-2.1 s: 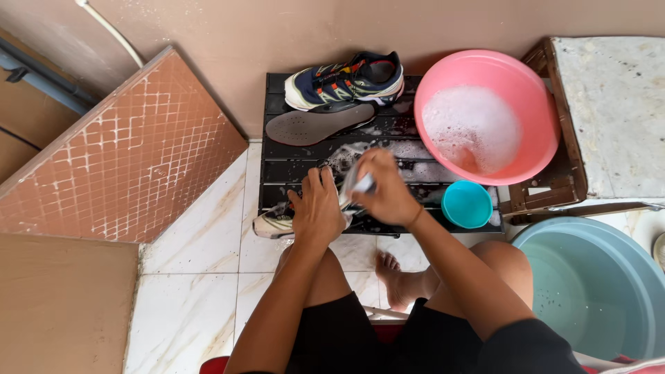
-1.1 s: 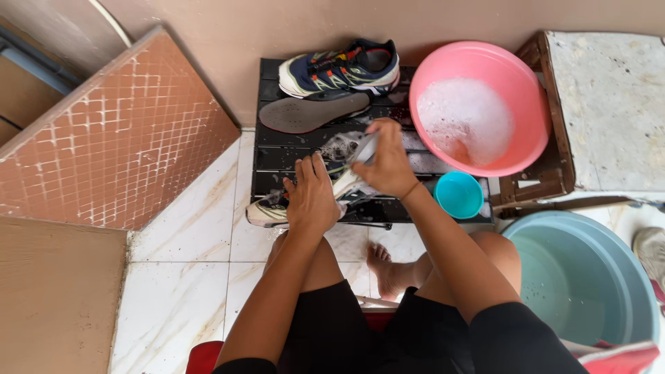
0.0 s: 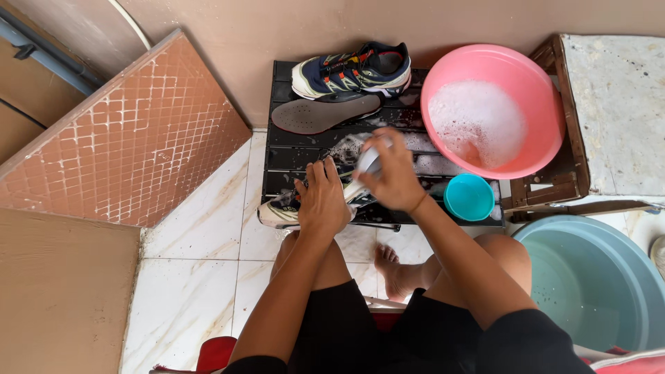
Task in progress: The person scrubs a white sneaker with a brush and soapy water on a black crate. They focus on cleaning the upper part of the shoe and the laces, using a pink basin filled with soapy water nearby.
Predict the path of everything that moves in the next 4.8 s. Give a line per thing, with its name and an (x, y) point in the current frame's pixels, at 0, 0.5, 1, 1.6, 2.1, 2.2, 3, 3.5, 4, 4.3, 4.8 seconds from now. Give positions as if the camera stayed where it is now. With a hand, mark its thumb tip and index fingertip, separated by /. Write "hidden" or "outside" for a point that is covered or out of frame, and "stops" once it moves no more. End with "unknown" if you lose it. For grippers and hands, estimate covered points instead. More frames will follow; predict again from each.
small white scrub brush: (369, 159) (382, 150) (389, 156) (388, 162) (397, 154) (401, 154) (374, 149) (364, 152) (365, 157) (377, 149) (378, 161)
right hand: (354, 172)/(364, 152) (369, 164)/(371, 149) (375, 168)/(381, 148) (375, 173)/(381, 150) (385, 154)/(393, 142) (388, 152)/(396, 145) (357, 158)/(371, 142) (350, 158)/(357, 142) (350, 163)/(359, 151) (365, 158)/(375, 143) (367, 171)/(373, 159)

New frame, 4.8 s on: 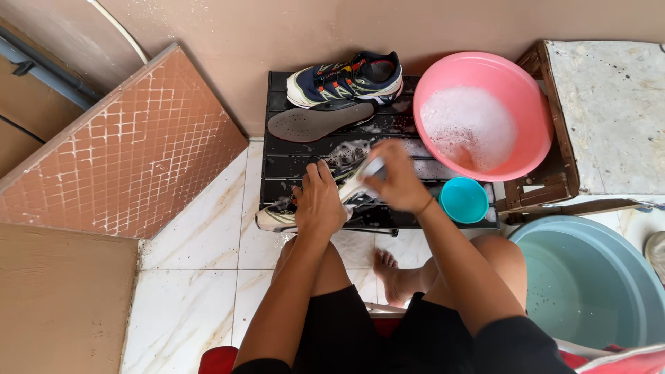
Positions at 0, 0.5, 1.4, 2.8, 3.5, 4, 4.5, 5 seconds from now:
small white scrub brush: (373, 167) (376, 171) (389, 159) (365, 157) (357, 156) (359, 164) (369, 171) (387, 172)
right hand: (363, 177)/(368, 166) (364, 180)/(368, 165) (375, 161)/(382, 154) (352, 165)/(359, 154) (349, 166)/(351, 149) (347, 177)/(349, 160) (355, 185)/(361, 167) (374, 186)/(384, 168)

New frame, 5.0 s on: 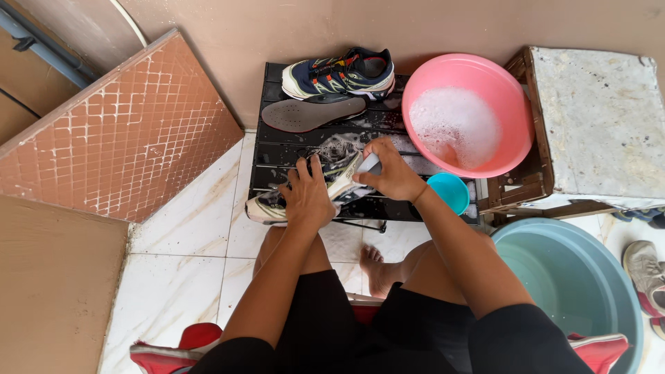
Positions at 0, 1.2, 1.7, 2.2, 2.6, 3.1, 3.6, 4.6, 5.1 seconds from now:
soapy white and navy sneaker: (315, 188) (320, 183) (333, 185) (338, 185) (341, 186) (339, 187) (341, 184) (347, 181) (349, 180)
small white scrub brush: (369, 164) (364, 150) (384, 148) (379, 163) (373, 171) (371, 166) (385, 150) (386, 157) (387, 155)
left hand: (332, 207)/(313, 158) (341, 204)/(329, 160) (347, 178)/(344, 163) (348, 187)/(348, 183) (346, 187)/(347, 185) (348, 185)/(348, 184) (350, 187)/(351, 185) (349, 177)/(346, 176) (350, 178)/(345, 176)
right hand: (355, 176)/(366, 160) (348, 159)/(363, 135) (369, 147)/(385, 138) (365, 170)/(373, 156) (357, 175)/(366, 170) (357, 174)/(366, 165) (374, 155)/(379, 148) (374, 158)/(383, 156) (375, 155)/(386, 154)

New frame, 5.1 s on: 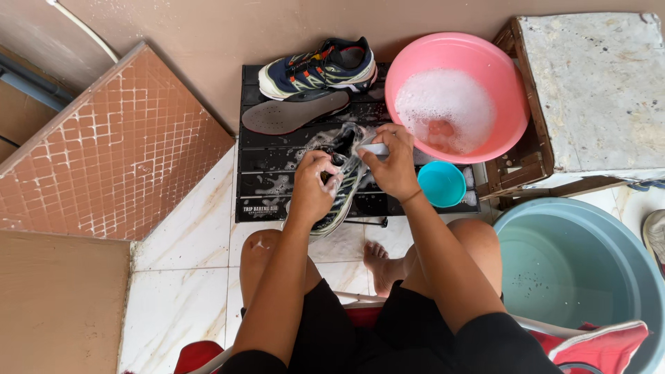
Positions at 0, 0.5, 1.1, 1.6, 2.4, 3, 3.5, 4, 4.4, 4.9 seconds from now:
soapy white and navy sneaker: (337, 179) (337, 177) (336, 182) (334, 174) (341, 174) (328, 181) (327, 176) (315, 177) (313, 184) (309, 186)
small white scrub brush: (374, 150) (373, 149) (359, 163) (385, 134) (408, 122) (373, 137) (374, 131) (367, 152) (368, 139) (370, 139)
left hand: (339, 176)/(332, 175) (337, 173)/(329, 172) (341, 178)/(334, 176) (328, 159)/(321, 161) (326, 151)/(326, 150) (358, 212)/(316, 148) (338, 216)/(320, 152) (315, 222)/(305, 156) (311, 223)/(299, 160) (309, 227)/(303, 163)
right hand: (362, 151)/(373, 149) (362, 150)/(373, 147) (343, 168)/(352, 162) (373, 134)/(386, 132) (391, 131)/(397, 121) (357, 132)/(376, 132) (360, 136)/(376, 114) (353, 164)/(364, 143) (350, 146)/(364, 129) (357, 140)/(368, 128)

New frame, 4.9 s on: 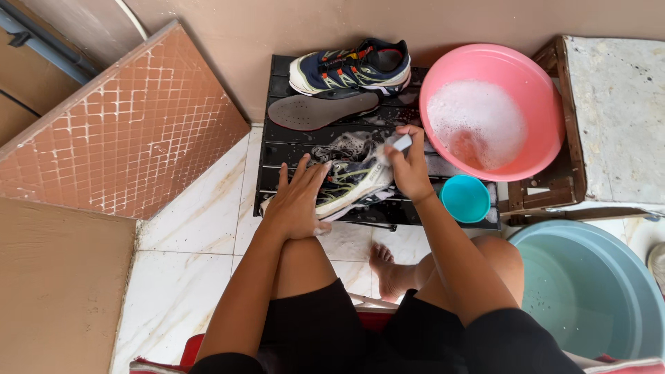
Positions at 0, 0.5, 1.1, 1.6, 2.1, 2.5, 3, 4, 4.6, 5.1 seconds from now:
soapy white and navy sneaker: (335, 187) (337, 186) (338, 182) (338, 180) (339, 182) (337, 182) (339, 185) (339, 181) (332, 178) (341, 174)
small white scrub brush: (400, 144) (400, 148) (402, 144) (403, 143) (404, 145) (404, 145) (406, 139) (406, 145) (357, 174) (373, 165)
left hand: (330, 228)/(331, 162) (334, 226)/(332, 161) (335, 226)/(332, 162) (334, 224)/(332, 160) (337, 226)/(333, 161) (337, 225)/(333, 161) (337, 226)/(335, 162) (336, 220)/(330, 157) (347, 212)/(324, 155) (361, 205)/(336, 152)
right hand: (387, 144)/(399, 133) (388, 149)/(398, 136) (389, 144)/(404, 136) (387, 145)/(400, 138) (391, 147)/(404, 141) (394, 145)/(405, 138) (395, 135)/(403, 134) (395, 142)/(406, 142) (341, 188)/(358, 166) (353, 170)/(376, 154)

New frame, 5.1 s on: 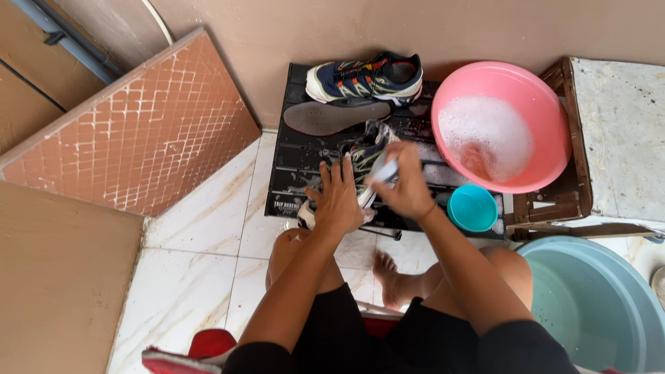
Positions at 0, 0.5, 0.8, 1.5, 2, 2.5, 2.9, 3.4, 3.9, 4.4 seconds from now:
soapy white and navy sneaker: (351, 180) (356, 176) (358, 175) (357, 171) (362, 177) (366, 183) (366, 184) (362, 186) (363, 192) (369, 185)
small white scrub brush: (383, 172) (397, 152) (396, 151) (377, 163) (366, 175) (414, 153) (397, 172) (406, 164) (392, 182) (381, 197)
left hand: (369, 211)/(347, 159) (370, 213)/(345, 157) (361, 222)/(347, 155) (363, 218)/(345, 159) (362, 222)/(355, 160) (369, 222)/(357, 171) (356, 224)/(358, 170) (362, 224)/(345, 171) (366, 227)/(354, 178) (368, 226)/(357, 175)
right hand: (364, 177)/(386, 162) (380, 154)/(407, 148) (379, 153)/(403, 145) (361, 175)/(374, 156) (354, 190)/(362, 167) (396, 162)/(419, 146) (379, 181)/(399, 164) (390, 170)/(412, 156) (378, 193)/(390, 176) (366, 212)/(377, 188)

